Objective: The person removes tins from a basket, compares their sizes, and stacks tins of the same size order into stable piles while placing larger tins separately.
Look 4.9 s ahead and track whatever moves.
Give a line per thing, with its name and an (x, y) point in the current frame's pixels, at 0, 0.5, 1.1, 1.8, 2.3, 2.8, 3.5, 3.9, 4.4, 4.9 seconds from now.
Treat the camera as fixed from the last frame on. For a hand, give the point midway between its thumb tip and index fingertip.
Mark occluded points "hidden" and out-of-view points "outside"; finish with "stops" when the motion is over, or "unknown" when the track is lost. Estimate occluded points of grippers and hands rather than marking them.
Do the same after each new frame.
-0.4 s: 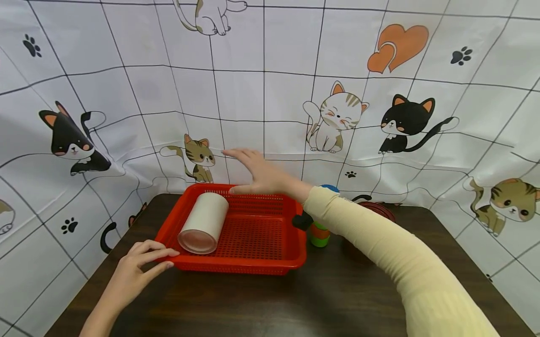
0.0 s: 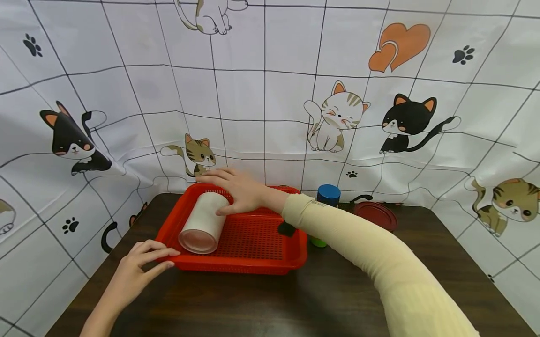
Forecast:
white cylindrical tin with lid: (204, 223) (204, 223) (204, 222) (210, 224) (214, 223) (215, 224) (217, 217) (214, 207) (232, 181) (260, 149)
right hand: (204, 195) (197, 222) (192, 240) (194, 239) (196, 239) (200, 240) (202, 223) (207, 204) (227, 175) (257, 140)

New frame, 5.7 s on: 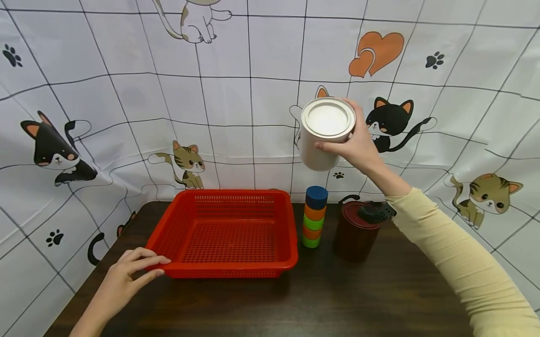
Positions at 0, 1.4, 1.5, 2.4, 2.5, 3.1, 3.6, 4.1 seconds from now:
white cylindrical tin with lid: (325, 134) (412, 171) (414, 177) (406, 216) (405, 218) (401, 230) stops
right hand: (323, 123) (416, 158) (417, 164) (411, 202) (410, 204) (403, 214) stops

